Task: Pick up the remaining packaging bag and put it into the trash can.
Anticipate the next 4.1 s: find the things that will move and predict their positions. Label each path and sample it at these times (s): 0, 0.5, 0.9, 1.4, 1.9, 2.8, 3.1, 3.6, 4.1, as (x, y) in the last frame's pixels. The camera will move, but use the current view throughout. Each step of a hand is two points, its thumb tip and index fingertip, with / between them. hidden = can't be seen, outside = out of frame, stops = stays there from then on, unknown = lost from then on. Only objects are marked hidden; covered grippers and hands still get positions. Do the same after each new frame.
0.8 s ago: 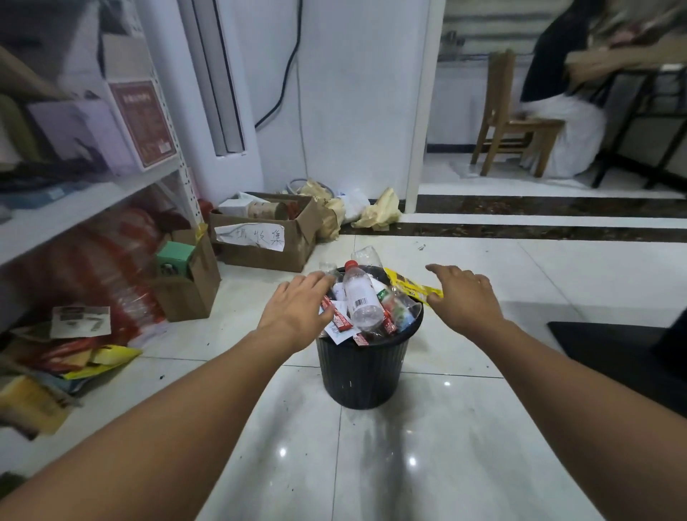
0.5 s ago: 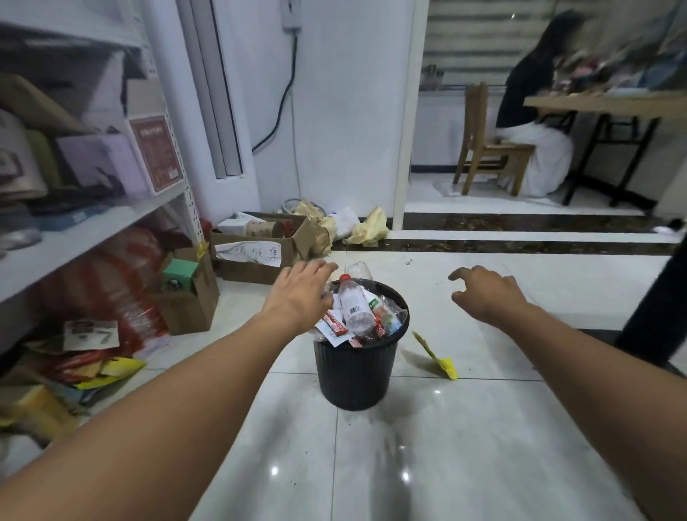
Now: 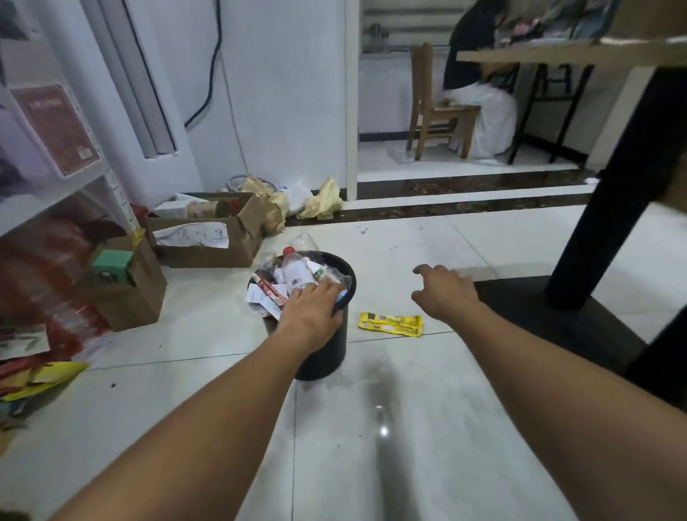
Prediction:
yellow packaging bag: (391, 323) (391, 323) (391, 323) (393, 330) (419, 343) (330, 226) (319, 250) (306, 253) (315, 260)
left hand: (341, 305)/(341, 280) (402, 332)/(402, 315) (392, 340)/(394, 324) (387, 345)/(388, 329) (392, 335)/(390, 313) (287, 246)/(291, 238) (279, 270)/(287, 245) (296, 271)/(282, 252) (307, 269)/(299, 242)
right hand: (419, 288)/(418, 266) (423, 317)/(426, 298) (401, 325)/(403, 306) (390, 342)/(402, 323) (419, 341)/(417, 340) (391, 236)/(367, 207) (357, 252)/(347, 226) (333, 259)/(328, 235) (343, 259)/(338, 236)

